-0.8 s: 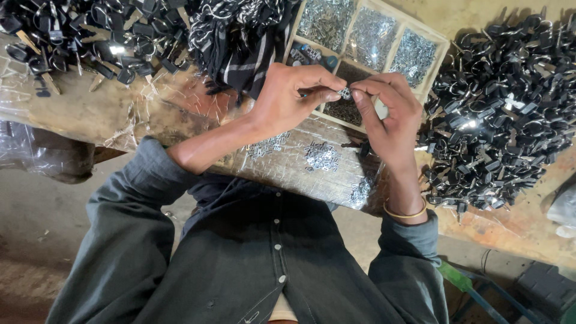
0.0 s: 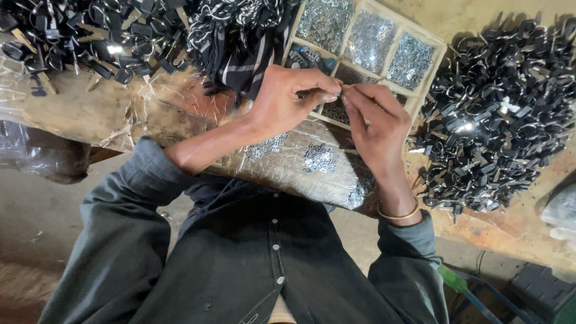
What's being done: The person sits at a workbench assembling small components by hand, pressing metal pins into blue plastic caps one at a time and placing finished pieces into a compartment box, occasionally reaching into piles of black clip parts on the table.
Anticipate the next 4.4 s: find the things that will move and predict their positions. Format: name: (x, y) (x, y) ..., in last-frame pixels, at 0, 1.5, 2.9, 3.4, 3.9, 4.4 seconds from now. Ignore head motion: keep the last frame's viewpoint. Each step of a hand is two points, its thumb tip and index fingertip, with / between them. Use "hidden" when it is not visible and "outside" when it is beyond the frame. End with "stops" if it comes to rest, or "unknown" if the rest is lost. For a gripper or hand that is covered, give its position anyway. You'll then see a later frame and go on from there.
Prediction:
small metal cylinder with blue cap: (340, 89) (226, 184) (269, 203) (273, 202) stops
left hand: (331, 95)/(336, 87) (220, 192)/(219, 177) (261, 210)/(263, 200) (266, 210)/(268, 198) stops
right hand: (348, 98)/(348, 87) (251, 212)/(260, 194) (287, 222)/(298, 204) (302, 223)/(308, 216) (291, 213)/(290, 210) (278, 211)/(283, 209)

